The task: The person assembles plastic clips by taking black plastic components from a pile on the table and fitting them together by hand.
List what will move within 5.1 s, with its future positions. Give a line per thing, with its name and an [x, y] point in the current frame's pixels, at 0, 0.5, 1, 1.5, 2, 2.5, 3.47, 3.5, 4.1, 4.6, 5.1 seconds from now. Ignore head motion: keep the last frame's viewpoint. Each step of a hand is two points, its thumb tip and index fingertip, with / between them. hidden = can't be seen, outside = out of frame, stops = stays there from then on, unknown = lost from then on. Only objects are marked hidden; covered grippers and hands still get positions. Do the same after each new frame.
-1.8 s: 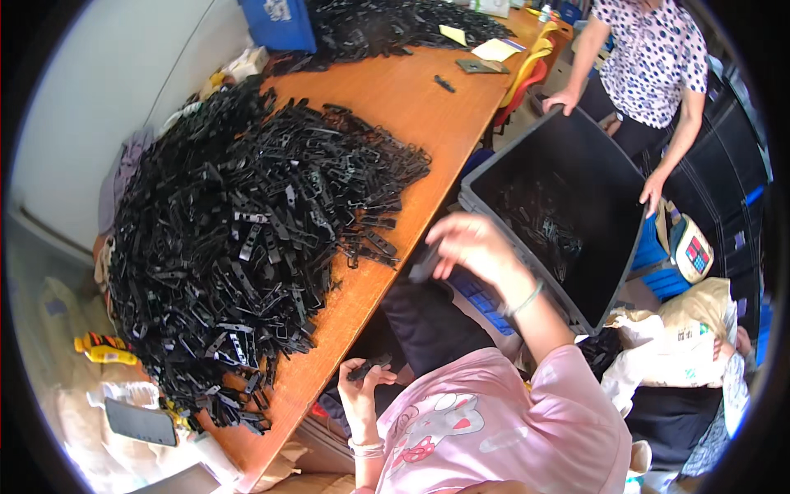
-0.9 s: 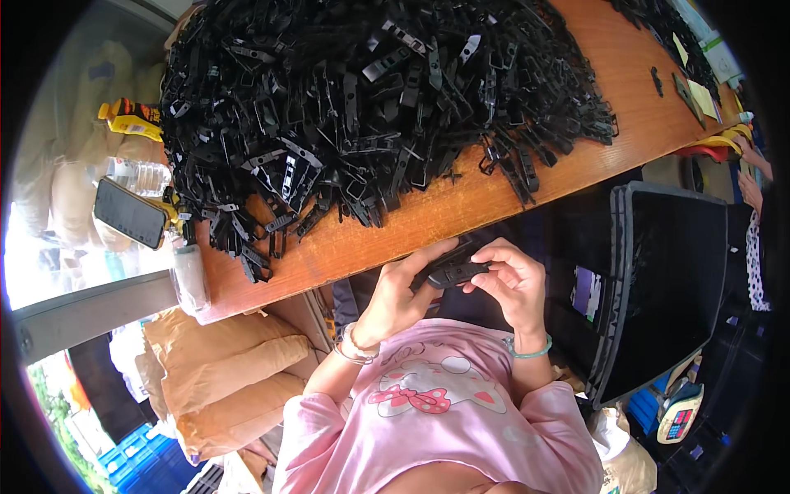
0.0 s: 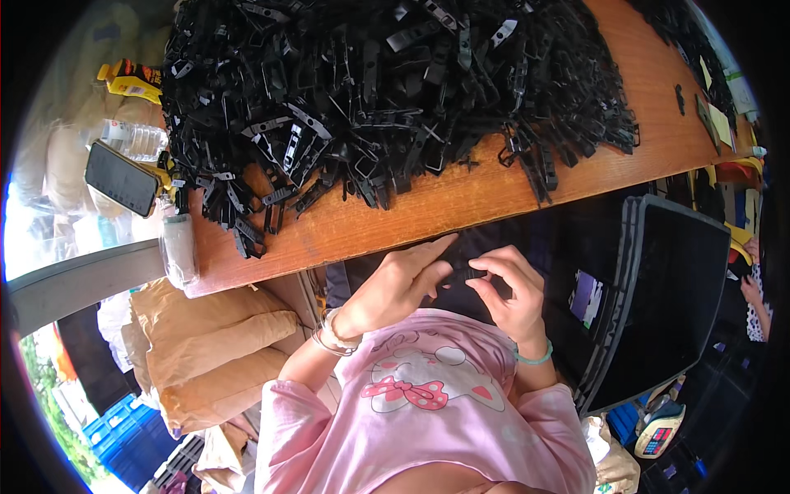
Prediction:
small black plastic clip piece: hidden hidden hidden hidden hidden hidden [263, 219] [265, 220] [432, 244] [447, 226] [452, 243]
left hand: [451, 277]/[453, 233] [450, 291]/[457, 257] [475, 202]/[469, 177] [433, 251]/[437, 231] [324, 269]/[324, 267] [329, 272]/[333, 283] [278, 231]/[272, 227] [275, 235]/[269, 235] [443, 261]/[440, 227] [445, 224]/[445, 205] [444, 217]/[476, 221]
right hand: [467, 281]/[473, 264] [459, 282]/[469, 248] [461, 279]/[464, 241] [448, 253]/[440, 242] [435, 275]/[435, 269] [438, 268]/[443, 270] [420, 268]/[421, 269] [420, 267]/[420, 270] [506, 149]/[520, 137] [503, 152]/[507, 135] [480, 246]/[471, 237]

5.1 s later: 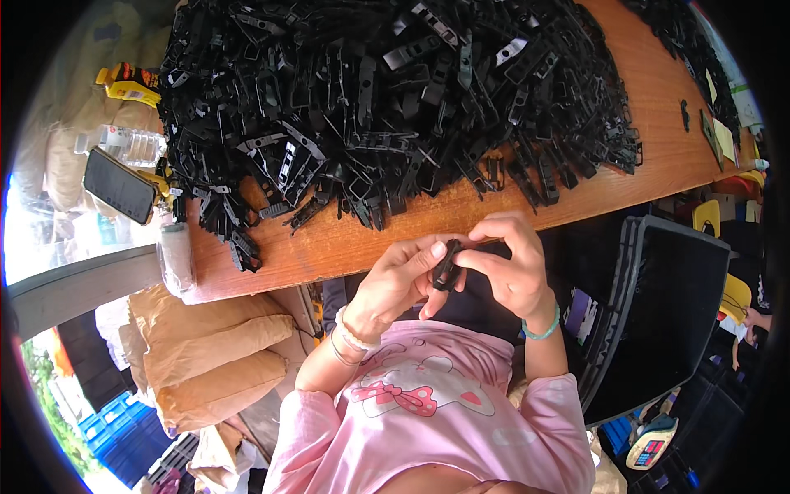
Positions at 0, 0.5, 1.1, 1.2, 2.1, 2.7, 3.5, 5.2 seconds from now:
small black plastic clip piece: [446, 266] [548, 250] [533, 267] [516, 263] [466, 266] [460, 228] [459, 222] [459, 265]
black plastic clip lever: hidden hidden [503, 223] [504, 246] hidden hidden hidden hidden
left hand: [438, 240]/[470, 243] [490, 224]/[503, 193] [489, 243]/[485, 229] [485, 247]/[490, 235] [479, 283]/[478, 279] outside outside [434, 281]/[436, 230]
right hand: [473, 269]/[464, 259] [560, 259]/[547, 257] [536, 276]/[537, 266] [522, 269]/[525, 262] [481, 277]/[481, 256] [476, 234]/[475, 217] [473, 227]/[472, 213] [467, 265]/[475, 236]

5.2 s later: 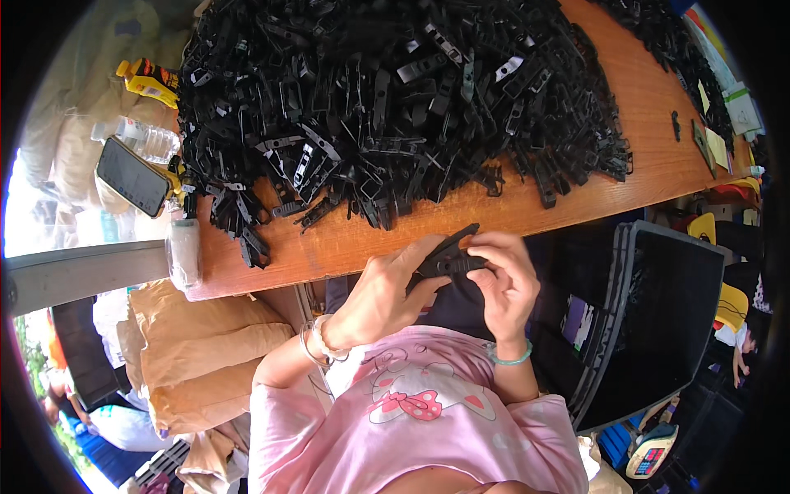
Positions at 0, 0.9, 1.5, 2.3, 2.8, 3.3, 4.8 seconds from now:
small black plastic clip piece: hidden hidden hidden [440, 259] [510, 258] [497, 247] [463, 227]
left hand: [435, 279]/[438, 231] [286, 209]/[291, 197] [255, 198]/[252, 188] [438, 273]/[437, 240] [448, 194]/[450, 170] [461, 217]/[462, 202] [374, 65]/[383, 57]
right hand: [467, 265]/[474, 237] [456, 271]/[454, 264] [501, 227]/[502, 218] [453, 273]/[455, 261] [517, 261]/[514, 261] [503, 254]/[503, 248] [476, 237]/[478, 228]

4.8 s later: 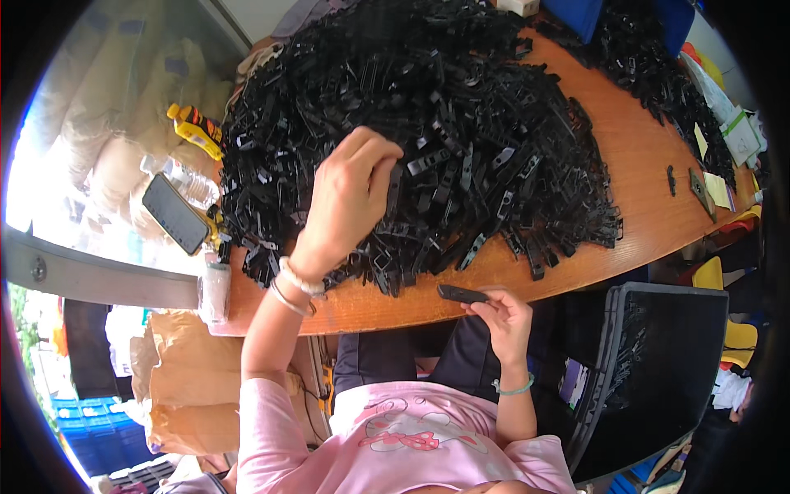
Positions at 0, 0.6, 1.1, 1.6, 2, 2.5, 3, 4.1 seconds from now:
small black plastic clip piece: [463, 295] [461, 289] [464, 291] [463, 313] [452, 323] hidden hidden hidden
black plastic clip lever: hidden hidden [437, 86] [456, 295] hidden hidden hidden hidden
left hand: [391, 158]/[398, 152] [425, 63]/[441, 55] [436, 109]/[437, 93] [418, 317]/[447, 286] [430, 339]/[438, 309] [332, 300]/[336, 294] [304, 274]/[307, 269] [421, 306]/[420, 291]
right hand: [474, 304]/[476, 296] [470, 298]/[471, 291] [475, 301]/[475, 292] [469, 319]/[473, 307] [459, 322]/[467, 301] [446, 343]/[443, 325] [440, 346]/[438, 335] [543, 259]/[546, 252]

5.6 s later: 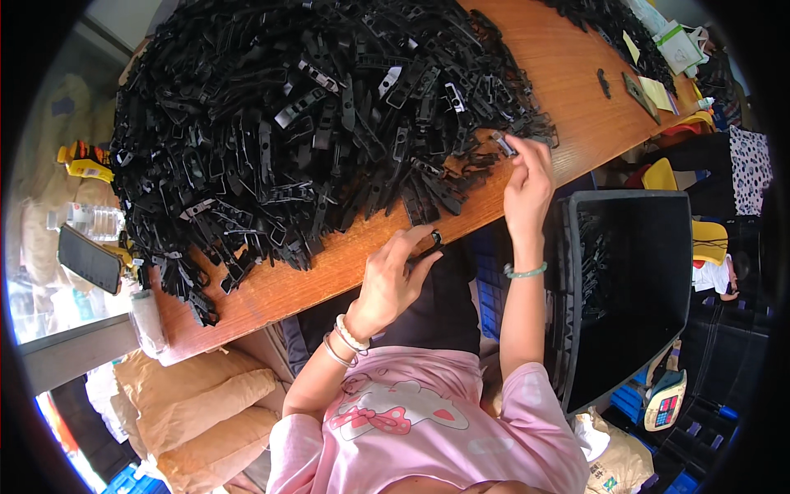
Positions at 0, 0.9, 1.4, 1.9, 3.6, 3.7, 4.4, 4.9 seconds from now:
small black plastic clip piece: [427, 243] [408, 243] [418, 259] [481, 250] [384, 306] [377, 315] [375, 329] [378, 314]
small black plastic clip frame: [506, 146] [498, 188] hidden hidden hidden hidden hidden hidden
left hand: [432, 259]/[426, 229] [421, 258]/[412, 228] [418, 271]/[419, 243] [429, 232]/[405, 220] [261, 128]/[263, 120] [277, 67]/[279, 61] [305, 23]/[325, 0] [323, 159]/[329, 114]
right hand: [518, 166]/[509, 136] [489, 205]/[496, 197] [425, 278]/[422, 261] [504, 246]/[483, 248] [403, 301]/[398, 288] [394, 312]/[386, 301] [385, 323]/[372, 309] [395, 312]/[384, 293]

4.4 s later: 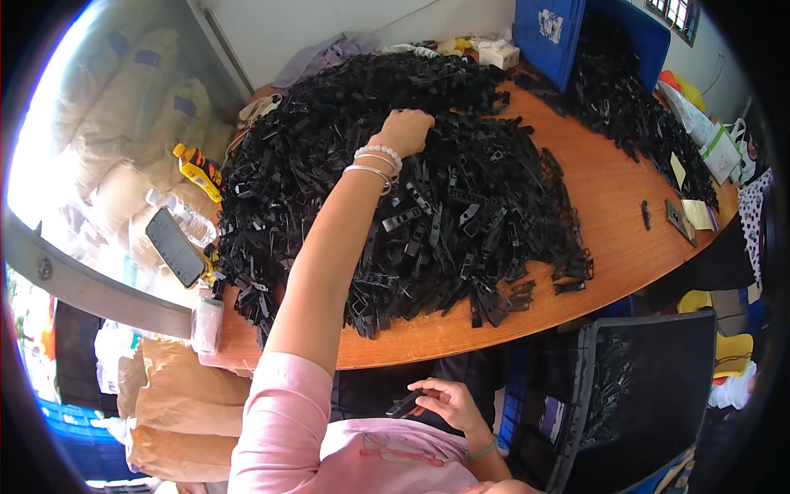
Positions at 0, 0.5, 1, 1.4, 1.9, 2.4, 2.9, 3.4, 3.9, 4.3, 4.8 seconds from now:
small black plastic clip piece: [406, 403] [415, 388] [410, 374] [391, 396] [417, 387] hidden hidden hidden hidden hidden hidden
black plastic clip lever: hidden [422, 243] [401, 352] [414, 344] [408, 374] hidden hidden hidden hidden hidden hidden
small black plastic clip piece: hidden hidden hidden hidden hidden hidden hidden hidden hidden [392, 357] [440, 349]
small black plastic clip frame: hidden hidden hidden hidden hidden hidden hidden hidden hidden [521, 300] [465, 348]
left hand: [413, 139]/[430, 121] [414, 262]/[423, 230] [387, 366]/[396, 349] [400, 349]/[408, 333] [404, 396]/[408, 363] [305, 333]/[300, 326] [259, 311]/[262, 306] [274, 342]/[266, 343] [257, 327]/[258, 332] [396, 375]/[392, 344] [440, 362]/[437, 337]
right hand: [416, 400]/[409, 386] [429, 390]/[425, 373] [426, 375]/[424, 354] [406, 393]/[402, 378] [421, 386]/[423, 364] [420, 387]/[414, 371] [413, 390]/[407, 376] [400, 395]/[394, 386] [401, 391]/[396, 385] [522, 311]/[524, 303] [478, 343]/[477, 336]

